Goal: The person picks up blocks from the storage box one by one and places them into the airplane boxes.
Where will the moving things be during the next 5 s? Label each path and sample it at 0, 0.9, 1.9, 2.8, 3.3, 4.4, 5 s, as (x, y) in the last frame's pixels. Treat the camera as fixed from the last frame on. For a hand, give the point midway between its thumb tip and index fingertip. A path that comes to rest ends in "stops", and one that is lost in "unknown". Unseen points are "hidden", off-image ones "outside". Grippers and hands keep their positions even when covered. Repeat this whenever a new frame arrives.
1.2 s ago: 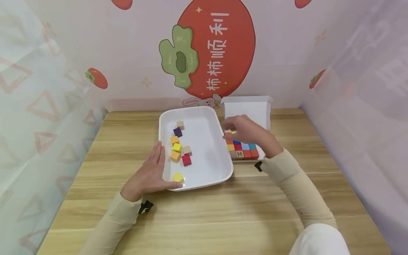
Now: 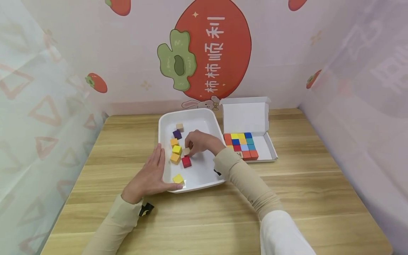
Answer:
plain wooden block: (186, 152) (232, 135) (255, 133) stops
red block: (186, 161) (186, 161) (186, 161) (186, 161) (186, 161) (189, 154) (237, 142)
right hand: (186, 154) (233, 139) (257, 136) (251, 134) (205, 140) (189, 156) (239, 144)

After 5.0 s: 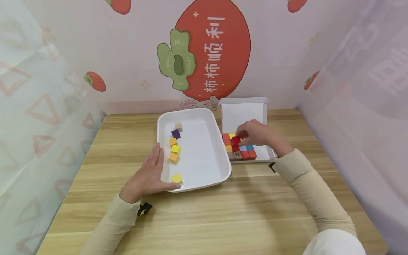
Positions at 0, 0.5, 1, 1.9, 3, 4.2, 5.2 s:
red block: (236, 142) (259, 140) (255, 141) hidden (255, 140) stops
yellow block: (175, 149) (175, 149) (175, 149) (175, 149) (175, 149) (241, 133) (258, 145)
right hand: (238, 144) (263, 142) (257, 142) (224, 137) (176, 152) (242, 138) (259, 150)

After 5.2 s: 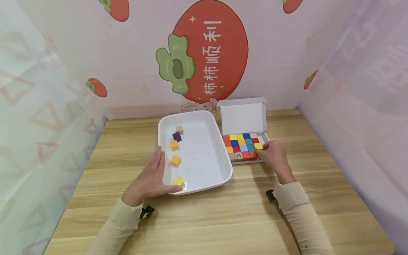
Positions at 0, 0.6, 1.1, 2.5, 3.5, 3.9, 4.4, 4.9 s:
yellow block: (178, 181) (178, 181) (178, 181) (211, 158) (265, 148) (261, 152) stops
right hand: (260, 151) (250, 145) (197, 167) (211, 163) (266, 153) (262, 156) (261, 156) (221, 138)

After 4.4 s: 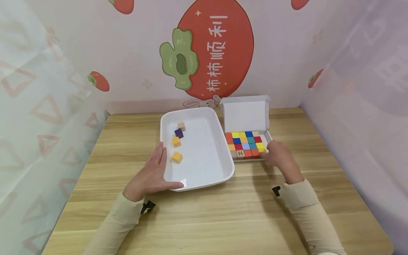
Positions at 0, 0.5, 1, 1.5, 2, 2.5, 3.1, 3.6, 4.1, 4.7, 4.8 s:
purple block: (179, 133) (179, 133) (179, 133) (179, 132) (178, 131) (194, 120) (255, 122) (266, 129) (263, 132) stops
right hand: (263, 155) (223, 135) (187, 133) (178, 135) (176, 134) (192, 123) (254, 124) (267, 130) (262, 134) (260, 132) (255, 130)

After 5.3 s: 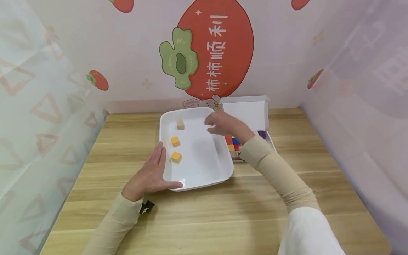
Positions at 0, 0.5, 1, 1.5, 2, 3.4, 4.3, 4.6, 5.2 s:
orange block: (175, 141) (175, 141) (175, 142) (190, 132) (234, 129) (264, 140) stops
right hand: (206, 129) (176, 139) (175, 143) (190, 134) (235, 131) (266, 141) (202, 123) (186, 123) (180, 126)

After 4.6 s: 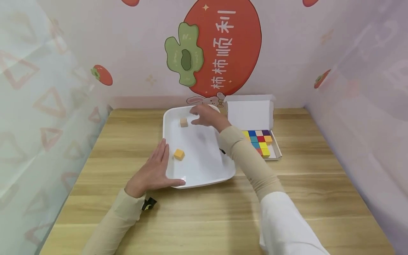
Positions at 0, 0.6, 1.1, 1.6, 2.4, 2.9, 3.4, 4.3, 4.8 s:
plain wooden block: (184, 123) (184, 122) (190, 118) (225, 126) (273, 141) (271, 144) stops
right hand: (190, 120) (184, 123) (190, 121) (225, 130) (275, 143) (271, 147) (257, 137) (177, 151) (179, 156)

